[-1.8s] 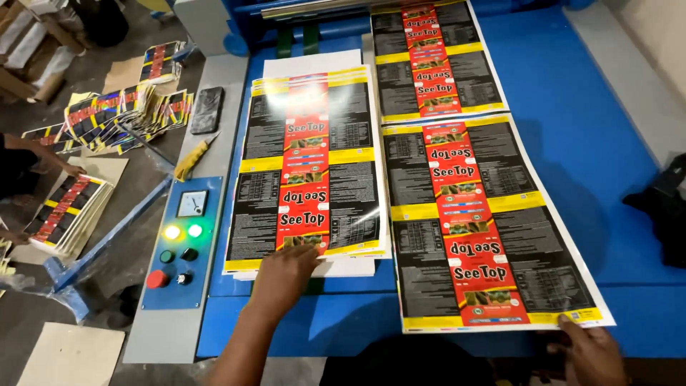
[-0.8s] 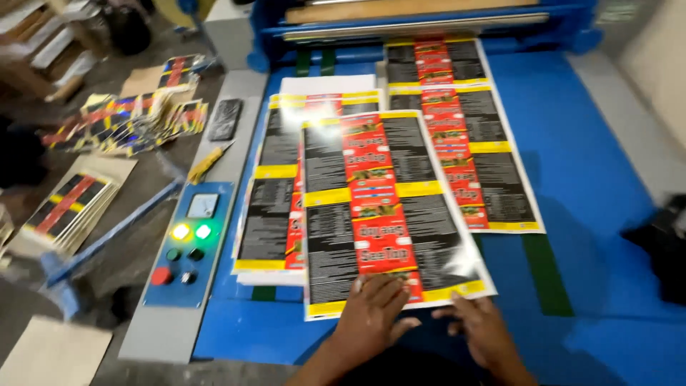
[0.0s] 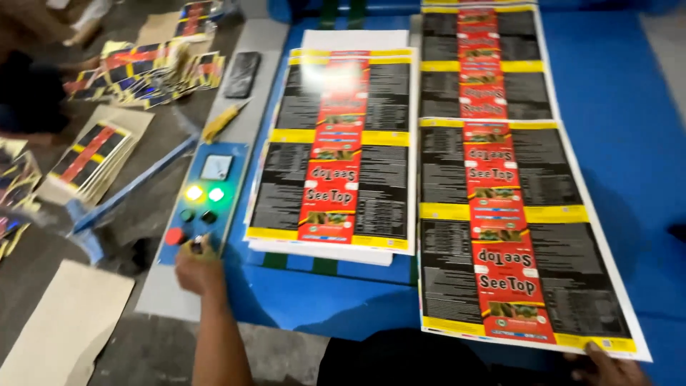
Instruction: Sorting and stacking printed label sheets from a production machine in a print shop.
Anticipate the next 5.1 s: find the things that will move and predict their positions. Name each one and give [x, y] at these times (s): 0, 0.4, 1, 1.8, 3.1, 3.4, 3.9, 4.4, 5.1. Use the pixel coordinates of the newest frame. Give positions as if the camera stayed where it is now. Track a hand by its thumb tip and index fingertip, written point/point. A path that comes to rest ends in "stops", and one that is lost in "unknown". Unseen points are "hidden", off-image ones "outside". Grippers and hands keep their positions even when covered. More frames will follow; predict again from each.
printed SeeTop label sheet: [497, 212] [498, 219] [481, 146] [494, 74] [494, 74] hidden hidden hidden hidden
printed SeeTop label sheet: [338, 137] [338, 137] [338, 137] [393, 150] [502, 97] stops
printed SeeTop label sheet: hidden hidden hidden [288, 146] [328, 147] [375, 140] [486, 193] [492, 170] [524, 71]
printed SeeTop label sheet: hidden hidden hidden hidden hidden [289, 194] [341, 147] [330, 153] [379, 170]
left hand: [210, 236]/[196, 243] [201, 242]/[185, 246] [352, 257]/[342, 223] [411, 272]/[419, 250] [309, 225]/[309, 224] [390, 260]/[392, 241] [360, 265]/[352, 233] [330, 243]/[331, 237] [405, 279]/[411, 261]
right hand: [593, 353]/[587, 335] [588, 358]/[581, 348] [549, 235]/[543, 230] [444, 276]/[433, 250] [535, 223]/[541, 216] [444, 265]/[440, 230] [559, 316]/[558, 307] [537, 266]/[533, 259] [444, 280]/[435, 266]

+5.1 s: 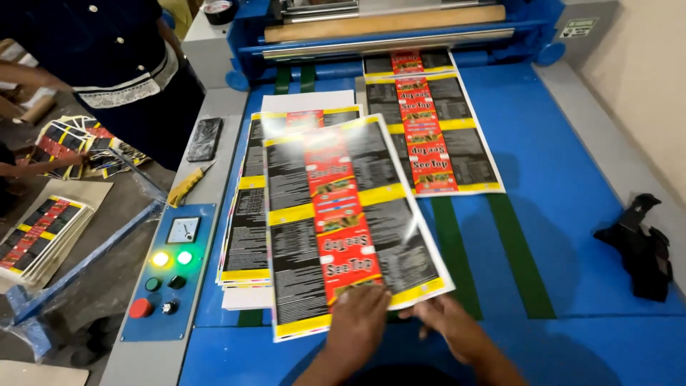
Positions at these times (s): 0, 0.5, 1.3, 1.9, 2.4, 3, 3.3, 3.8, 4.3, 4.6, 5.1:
printed SeeTop label sheet: [336, 205] [450, 217] [433, 160] [430, 106] [430, 106] [430, 106] [430, 106] hidden hidden hidden hidden
printed SeeTop label sheet: [253, 193] [253, 193] [305, 180] [338, 182] [451, 221] [434, 164] [412, 74] stops
printed SeeTop label sheet: hidden hidden hidden [256, 200] [256, 200] [304, 191] [286, 185] [441, 211] [450, 218] [442, 175] [431, 68]
left hand: [381, 311]/[384, 291] [334, 297]/[319, 262] [311, 284]/[313, 265] [369, 296]/[375, 279] [333, 298]/[319, 264] [320, 294]/[318, 284] [332, 270]/[333, 254] [353, 297]/[334, 259] [318, 300]/[316, 278] [310, 290]/[314, 276] [307, 253]/[298, 259]
right hand: [419, 307]/[409, 295] [541, 330]/[535, 324] [507, 229]/[498, 229] [416, 306]/[407, 275] [527, 325]/[525, 322] [493, 229]/[490, 226] [465, 262]/[458, 252] [524, 309]/[524, 295] [527, 306]/[528, 304] [502, 234]/[500, 233] [471, 274]/[465, 262]

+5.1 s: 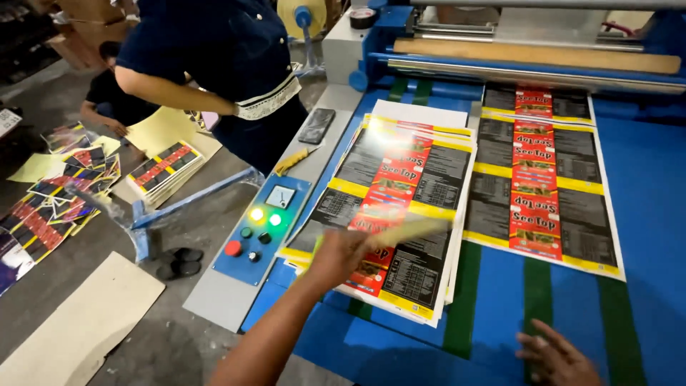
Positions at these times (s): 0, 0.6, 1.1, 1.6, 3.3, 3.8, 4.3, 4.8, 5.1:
printed SeeTop label sheet: [390, 196] [511, 262] [537, 257] [534, 193] [534, 193] hidden hidden hidden hidden
printed SeeTop label sheet: hidden [393, 197] [391, 193] [387, 197] [551, 110] stops
printed SeeTop label sheet: hidden hidden hidden hidden [408, 200] [473, 236] [563, 285] [580, 102] [580, 102]
left hand: [378, 254]/[367, 256] [404, 321]/[401, 279] [368, 284]/[371, 281] [351, 251]/[351, 256] [401, 304]/[410, 281] [423, 318]/[417, 281] [374, 297]/[381, 282] [377, 269]/[377, 264] [418, 282]/[400, 286]
right hand: [539, 340]/[534, 326] outside [608, 381]/[606, 375] [577, 321]/[578, 314] [557, 349]/[558, 334] unknown

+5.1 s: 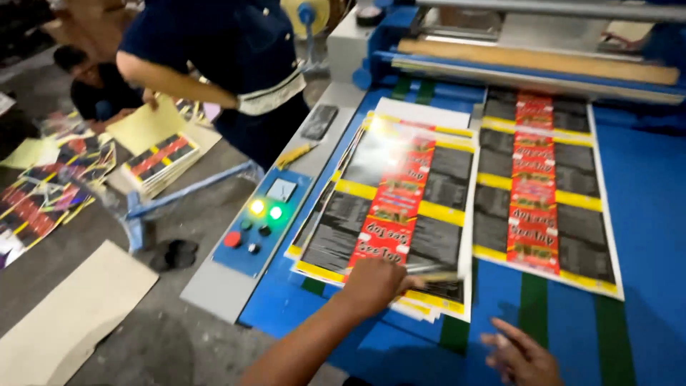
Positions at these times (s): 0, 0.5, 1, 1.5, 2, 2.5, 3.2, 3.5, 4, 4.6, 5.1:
printed SeeTop label sheet: [399, 199] [472, 212] [539, 288] [536, 208] [615, 102] [615, 102] [615, 102] [615, 102] hidden hidden hidden
printed SeeTop label sheet: hidden [368, 193] [403, 203] [405, 202] [494, 223] [560, 297] [572, 187] stops
printed SeeTop label sheet: hidden hidden hidden hidden [387, 190] [387, 190] [397, 191] [428, 193] [529, 271] [559, 255] [633, 169]
left hand: [412, 281]/[394, 284] [445, 339]/[449, 306] [358, 295]/[368, 281] [357, 278]/[363, 267] [449, 352]/[459, 322] [372, 295]/[381, 279] [362, 270]/[366, 258] [421, 317]/[430, 304] [458, 230]/[453, 188] [373, 308]/[384, 282] [372, 296]/[374, 290]
right hand: [506, 341]/[501, 328] [520, 349]/[513, 342] outside [585, 304]/[576, 304] [502, 356]/[499, 349] outside [573, 338]/[569, 332] [469, 357]/[465, 330] outside outside [589, 336]/[590, 326]

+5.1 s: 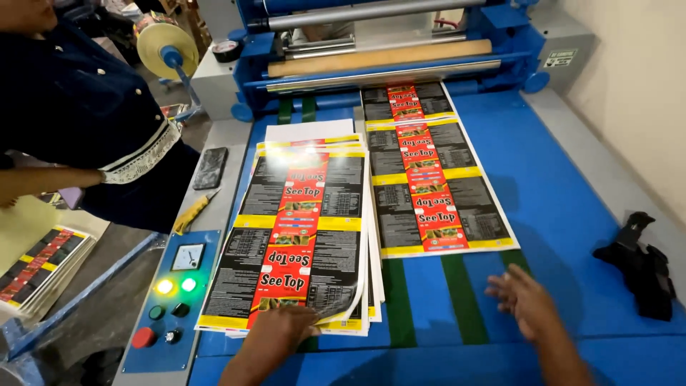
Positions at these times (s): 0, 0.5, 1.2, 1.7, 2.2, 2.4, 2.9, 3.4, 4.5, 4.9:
printed SeeTop label sheet: [297, 222] [364, 215] [442, 232] [433, 156] [433, 156] [433, 156] [433, 156] [433, 156] hidden hidden
printed SeeTop label sheet: hidden [276, 223] [299, 222] [295, 222] [355, 225] [400, 241] [450, 252] [404, 108] stops
printed SeeTop label sheet: hidden hidden hidden hidden [298, 228] [298, 228] [304, 223] [295, 222] [468, 264] [439, 211]
printed SeeTop label sheet: hidden hidden hidden hidden hidden hidden hidden hidden [291, 220] [305, 225]
left hand: [314, 330]/[315, 323] [414, 351]/[412, 318] [316, 325]/[319, 315] [308, 313]/[304, 309] [400, 348]/[402, 329] [352, 342]/[356, 324] [304, 318]/[305, 310] [305, 327]/[311, 320] [304, 319]/[311, 310] [313, 323]/[311, 325]
right hand: [505, 276]/[504, 266] [430, 326]/[420, 312] [537, 336]/[533, 328] [501, 269]/[497, 264] [426, 329]/[416, 329] [481, 343]/[479, 339] [547, 361]/[541, 357] [507, 261]/[499, 260] [554, 370]/[543, 361] [506, 286]/[501, 283]

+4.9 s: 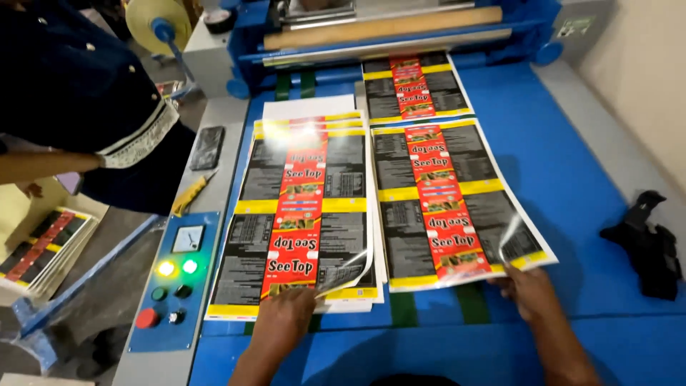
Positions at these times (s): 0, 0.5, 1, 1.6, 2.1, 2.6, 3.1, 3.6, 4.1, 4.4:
printed SeeTop label sheet: [439, 190] [404, 76] [404, 76] [404, 76] [404, 76] [404, 76] hidden hidden hidden hidden
printed SeeTop label sheet: [300, 206] [315, 205] [423, 225] [440, 205] [403, 70] stops
printed SeeTop label sheet: hidden [239, 217] [239, 217] [301, 205] [294, 201] [298, 204] [431, 203] [445, 203] [420, 129] [420, 129]
printed SeeTop label sheet: hidden hidden hidden hidden hidden [326, 267] [335, 209] [298, 216] [282, 219] [339, 212]
left hand: [313, 301]/[311, 304] [365, 309]/[366, 290] [343, 319]/[322, 278] [325, 318]/[318, 302] [303, 283]/[290, 284] [274, 251]/[281, 258] [375, 334]/[357, 291] [276, 304]/[272, 295] [287, 309]/[287, 294] [388, 322]/[392, 300]
right hand: [506, 264]/[501, 261] [433, 305]/[427, 287] [537, 337]/[533, 329] [530, 297]/[526, 288] [485, 297]/[483, 281] [431, 292]/[425, 270] [515, 309]/[503, 306] [519, 290]/[521, 282] [485, 216]/[483, 212] [425, 311]/[414, 299]

